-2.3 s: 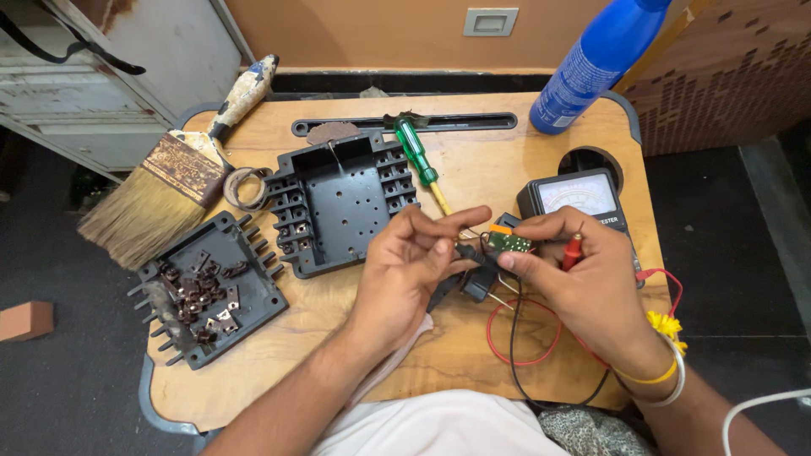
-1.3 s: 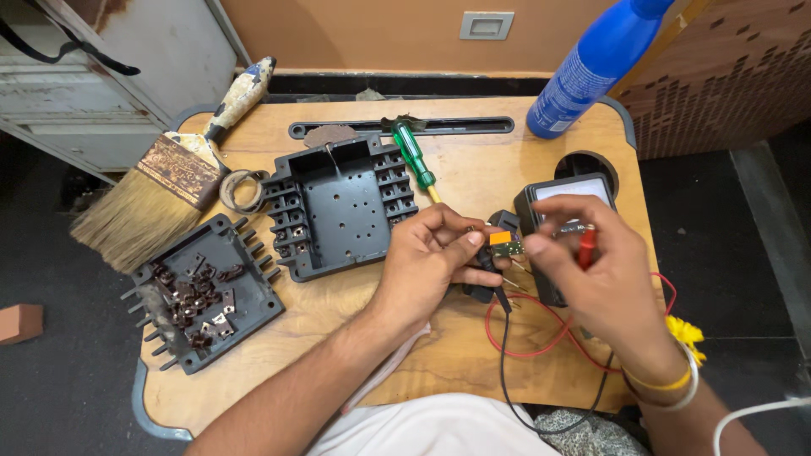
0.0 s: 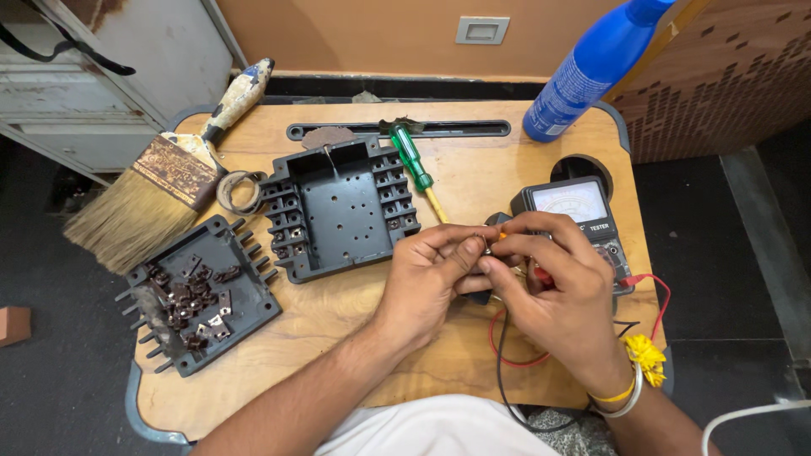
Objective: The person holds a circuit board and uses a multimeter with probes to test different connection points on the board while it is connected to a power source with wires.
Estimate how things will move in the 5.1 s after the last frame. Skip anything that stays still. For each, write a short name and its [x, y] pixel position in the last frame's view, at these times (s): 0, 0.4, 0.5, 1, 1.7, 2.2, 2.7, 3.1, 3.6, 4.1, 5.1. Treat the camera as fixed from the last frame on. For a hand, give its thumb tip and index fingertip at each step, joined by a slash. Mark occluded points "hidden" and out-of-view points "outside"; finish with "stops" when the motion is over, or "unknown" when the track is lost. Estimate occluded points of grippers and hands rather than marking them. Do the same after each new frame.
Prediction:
small green circuit board with orange transformer: [502, 238] [503, 237] [502, 238] [506, 241] [496, 247] [491, 251] [490, 252] [481, 260] [468, 270] stops
black multimeter probe: [494, 281] [495, 282] [495, 282] [496, 283] [487, 288] [485, 295] [483, 293] [479, 301] [466, 308] stops
red multimeter probe: [542, 275] [540, 275] [537, 276] [597, 266] [535, 273] [533, 273] [532, 270] [523, 275] [508, 281] [513, 302] [495, 293]
left hand: [475, 240]/[492, 233] [477, 243]/[494, 233] [479, 243]/[494, 233] [458, 226]/[476, 227] [447, 234]/[464, 233] [449, 235]/[466, 235] [450, 239]/[466, 238] [443, 249]/[460, 247] [422, 260]/[439, 253] [413, 259]/[431, 254] [415, 261]/[434, 258]
right hand: [486, 265]/[497, 245] [491, 259]/[497, 242] [488, 259]/[494, 241] [605, 263]/[584, 225] [524, 270]/[541, 258] [519, 264]/[519, 252] [516, 255]/[521, 246] [508, 263]/[515, 255] [496, 279]/[502, 263] [500, 293]/[509, 286] [484, 301]/[497, 290]

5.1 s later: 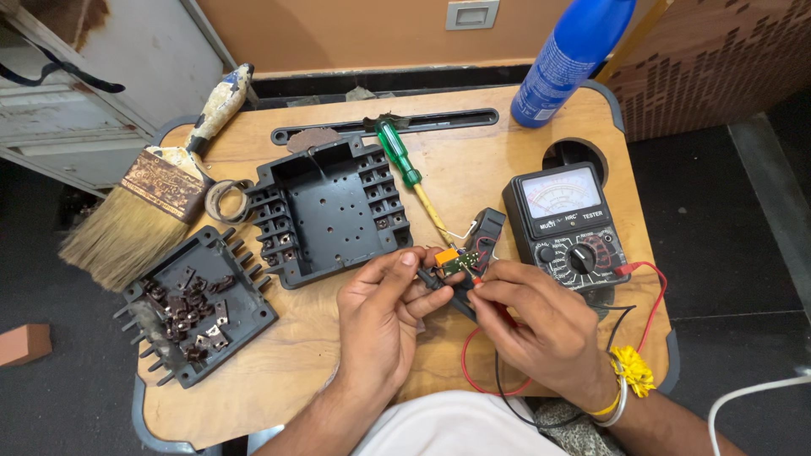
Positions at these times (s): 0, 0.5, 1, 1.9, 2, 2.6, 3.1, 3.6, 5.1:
small green circuit board with orange transformer: [456, 261] [459, 262] [472, 271] [469, 261] [473, 261] [474, 256] [473, 257] [469, 256] [470, 264]
black multimeter probe: [454, 299] [454, 296] [468, 309] [448, 292] [456, 294] [448, 288] [449, 291] [456, 293] [460, 300]
red multimeter probe: [484, 286] [483, 287] [523, 287] [514, 307] [528, 311] [506, 296] [505, 297] [533, 281] [532, 298]
right hand: [475, 294]/[486, 284] [476, 294]/[487, 286] [487, 284]/[493, 247] [492, 291]/[511, 276] [498, 296]/[515, 284] [486, 289]/[486, 271] [485, 290]/[484, 273] [516, 273]/[519, 260] [501, 282]/[500, 270]

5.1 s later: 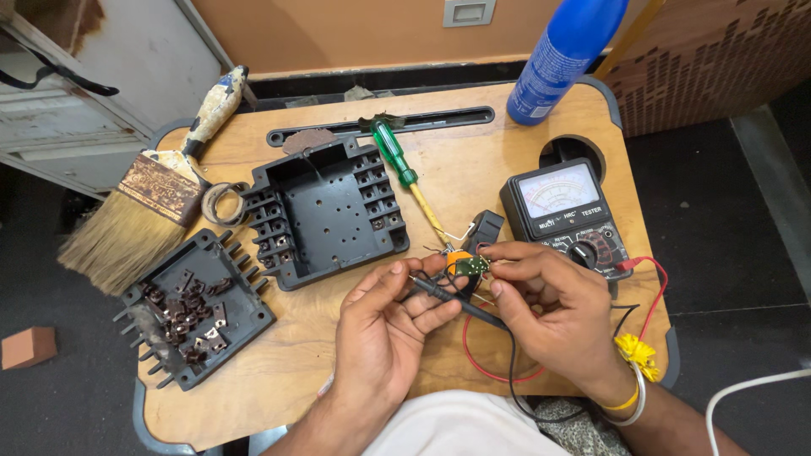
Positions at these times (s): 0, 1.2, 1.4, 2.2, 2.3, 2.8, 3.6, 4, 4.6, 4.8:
right hand: [499, 283]/[497, 271] [498, 290]/[498, 279] [496, 293]/[495, 281] [496, 295]/[495, 283] [495, 296]/[495, 284] [498, 293]/[498, 284] [500, 291]/[500, 284] [503, 291]/[503, 286] stops

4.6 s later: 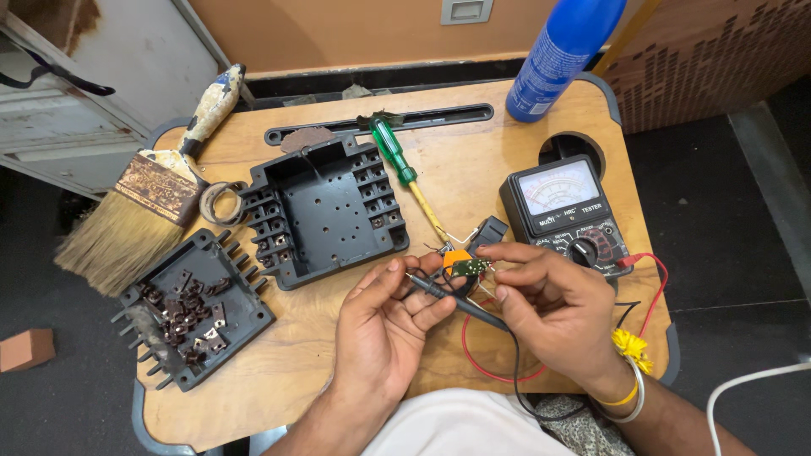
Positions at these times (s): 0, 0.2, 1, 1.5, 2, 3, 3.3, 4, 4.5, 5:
small green circuit board with orange transformer: [465, 265] [463, 265] [463, 263] [462, 261] [461, 260] [465, 263] [467, 263] [469, 265] [504, 251] [493, 255]
black multimeter probe: [456, 301] [455, 301] [455, 301] [454, 300] [453, 299] [458, 302] [458, 302] [457, 300] [417, 303] [433, 289]
red multimeter probe: [532, 298] [533, 298] [532, 298] [533, 298] [532, 299] [526, 300] [524, 300] [518, 284] [529, 268] [519, 274]
left hand: [390, 263]/[414, 264] [388, 264]/[412, 265] [386, 264]/[410, 264] [384, 262]/[408, 262] [383, 262]/[407, 261] [388, 264]/[412, 265] [389, 264]/[413, 263] [389, 265]/[411, 264] [382, 277]/[399, 275] [467, 289]/[463, 270]
right hand: [502, 288]/[504, 281] [505, 286]/[506, 281] [506, 287]/[506, 284] [507, 288]/[506, 285] [502, 290]/[501, 287] [501, 292]/[501, 289] [500, 292]/[500, 287] [505, 289]/[508, 267] [500, 267]/[501, 239] [490, 272]/[486, 243]

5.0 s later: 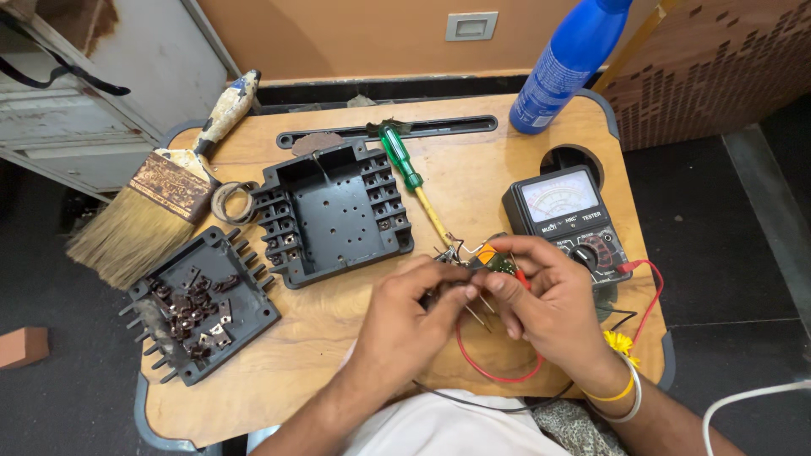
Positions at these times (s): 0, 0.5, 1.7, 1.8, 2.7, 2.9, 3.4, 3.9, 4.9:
small green circuit board with orange transformer: [495, 260] [472, 286] [471, 270] [472, 271] [489, 278] [482, 282] [469, 277] [466, 275] [459, 272]
black multimeter probe: [437, 291] [399, 255] [404, 299] [404, 300] [360, 312] [391, 311] [414, 294] [414, 304] [411, 295]
red multimeter probe: [521, 279] [507, 299] [551, 279] [551, 272] [544, 258] [531, 266] [526, 281] [525, 290] [513, 302]
left hand: [471, 291]/[467, 273] [448, 255]/[448, 253] [435, 286]/[437, 278] [439, 290]/[441, 278] [380, 270]/[397, 253] [384, 271]/[413, 259] [448, 280]/[459, 268] [451, 284]/[452, 278] [412, 253]/[420, 256]
right hand: [493, 276]/[489, 248] [466, 306]/[466, 268] [510, 263]/[537, 216] [506, 258]/[523, 214] [496, 246]/[497, 222] [482, 257]/[480, 237] [475, 273]/[491, 260] [469, 275]/[494, 276] [526, 308]/[518, 292]

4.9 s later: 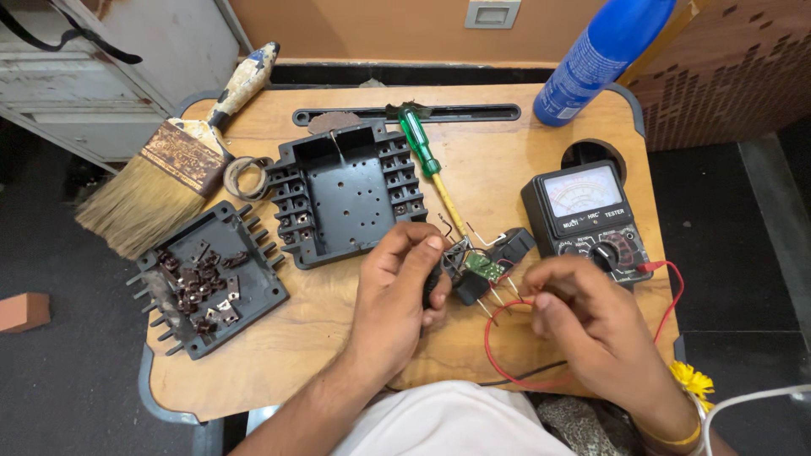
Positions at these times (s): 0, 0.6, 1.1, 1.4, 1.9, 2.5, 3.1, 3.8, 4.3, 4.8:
black multimeter probe: [431, 286] [439, 287] [443, 291] [441, 290] [447, 293] [447, 297] [450, 297] [452, 293] [453, 292] [459, 296]
red multimeter probe: [532, 300] [531, 287] [529, 274] [526, 279] [521, 283] [521, 283] [521, 284] [522, 284] [525, 284] [529, 284]
left hand: [434, 244]/[441, 248] [440, 242]/[451, 248] [445, 243]/[452, 252] [441, 244]/[451, 253] [436, 244]/[449, 255] [427, 236]/[441, 249] [431, 240]/[444, 252] [432, 241]/[445, 253] [434, 241]/[447, 254] [446, 257]/[459, 268]
right hand: [546, 307]/[538, 290] [520, 284]/[514, 274] [506, 271]/[504, 265] [505, 272]/[503, 266] [496, 284]/[497, 280] [495, 286]/[498, 285] [495, 286]/[499, 283] [495, 289]/[497, 284] [500, 286]/[502, 283] [501, 285]/[503, 283]

